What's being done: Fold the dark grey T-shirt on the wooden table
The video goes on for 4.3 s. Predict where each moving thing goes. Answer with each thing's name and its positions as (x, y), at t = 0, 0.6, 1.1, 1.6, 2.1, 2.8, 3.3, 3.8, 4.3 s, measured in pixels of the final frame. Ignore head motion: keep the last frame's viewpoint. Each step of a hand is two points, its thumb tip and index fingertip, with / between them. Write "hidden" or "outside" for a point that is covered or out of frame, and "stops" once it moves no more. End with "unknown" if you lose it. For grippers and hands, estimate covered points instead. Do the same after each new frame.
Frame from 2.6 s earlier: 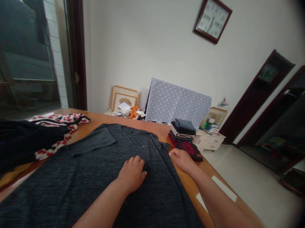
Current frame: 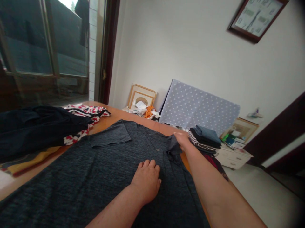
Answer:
dark grey T-shirt: (117, 174) (118, 176) (118, 175) (119, 174) (117, 178) (117, 181) (117, 180) (118, 179) (119, 177)
right hand: (174, 133)/(173, 134) (170, 158)/(174, 158) (186, 148)/(184, 151) (178, 148)/(178, 152) (171, 139)/(170, 141) (172, 170)/(172, 169) (179, 162)/(177, 162) (186, 161)/(185, 163) (187, 163)/(186, 163)

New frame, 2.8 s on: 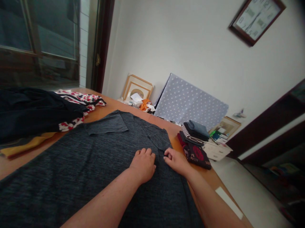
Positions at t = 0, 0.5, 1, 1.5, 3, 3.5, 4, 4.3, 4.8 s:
dark grey T-shirt: (115, 166) (115, 165) (116, 164) (116, 163) (115, 159) (115, 161) (115, 162) (114, 162) (112, 165)
right hand: (166, 158)/(166, 157) (172, 151)/(170, 151) (178, 150)/(177, 152) (179, 153)/(178, 153) (167, 127)/(167, 129) (164, 127)/(166, 127) (169, 128)/(168, 129) (163, 132)/(162, 130) (157, 134)/(156, 131)

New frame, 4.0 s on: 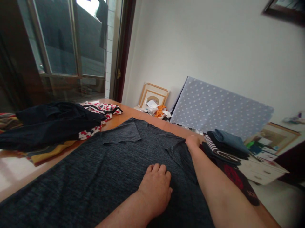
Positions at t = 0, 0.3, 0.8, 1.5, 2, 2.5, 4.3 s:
dark grey T-shirt: (128, 174) (127, 173) (123, 179) outside stops
left hand: (173, 189)/(170, 181) (173, 189)/(170, 182) (173, 191)/(168, 182) (157, 159)/(158, 161) (140, 144)/(142, 145) (60, 182)/(70, 173) unknown
right hand: (188, 138)/(187, 139) (182, 143)/(180, 139) (173, 146)/(172, 142) outside outside outside outside

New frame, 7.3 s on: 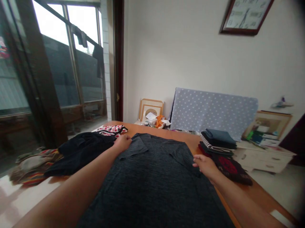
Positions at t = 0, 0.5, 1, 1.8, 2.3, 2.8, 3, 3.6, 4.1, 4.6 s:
dark grey T-shirt: (153, 177) (159, 169) (158, 175) (155, 213) (154, 223) (154, 227) (155, 227) outside outside outside
left hand: (131, 142)/(130, 144) (140, 136)/(136, 131) unknown
right hand: (194, 160)/(193, 157) (185, 146)/(185, 141) (183, 147)/(182, 143) (209, 191)/(206, 187) outside outside outside outside outside outside

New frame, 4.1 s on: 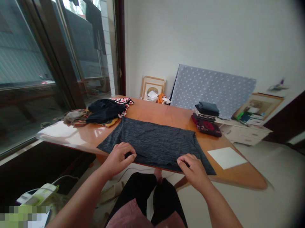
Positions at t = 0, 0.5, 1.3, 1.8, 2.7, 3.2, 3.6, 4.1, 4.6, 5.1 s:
left hand: (135, 156)/(135, 157) (129, 151)/(131, 152) (112, 142)/(114, 139) (117, 141)/(119, 140) (137, 124)/(132, 120) (138, 125)/(133, 120) (135, 121)/(133, 119) (136, 124)/(132, 120) stops
right hand: (180, 162)/(178, 165) (177, 165)/(176, 167) (181, 157)/(181, 156) (181, 157)/(180, 156) (178, 157)/(181, 148) (192, 134)/(190, 133) unknown

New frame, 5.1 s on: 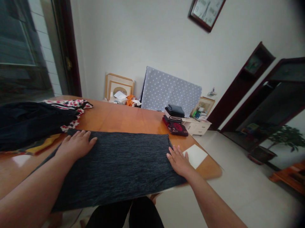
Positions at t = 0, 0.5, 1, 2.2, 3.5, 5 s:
right hand: (168, 154)/(169, 148) (171, 159)/(171, 151) (177, 172)/(174, 172) (178, 180)/(174, 178) (165, 178)/(165, 179) (155, 140)/(161, 135)

